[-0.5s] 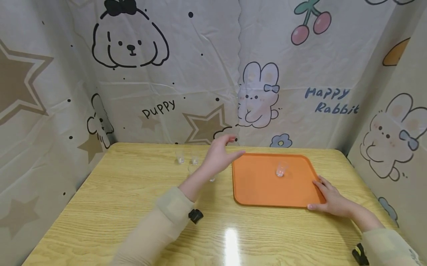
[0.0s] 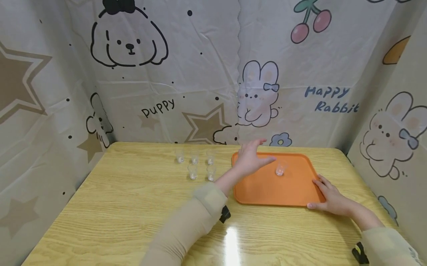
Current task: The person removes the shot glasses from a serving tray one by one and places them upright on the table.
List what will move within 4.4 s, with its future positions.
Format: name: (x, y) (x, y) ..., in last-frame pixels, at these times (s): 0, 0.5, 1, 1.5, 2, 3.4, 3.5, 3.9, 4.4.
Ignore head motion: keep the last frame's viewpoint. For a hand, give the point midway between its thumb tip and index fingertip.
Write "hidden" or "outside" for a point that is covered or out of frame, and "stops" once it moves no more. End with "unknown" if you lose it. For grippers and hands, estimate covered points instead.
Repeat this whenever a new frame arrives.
clear shot glass: (280, 169) (280, 169) (280, 169) (281, 171) (280, 172) (191, 148) (184, 150) (173, 164) hidden
left hand: (269, 148) (280, 157) (284, 162) (285, 169) (285, 169) (195, 143) (188, 145) (176, 159) unknown

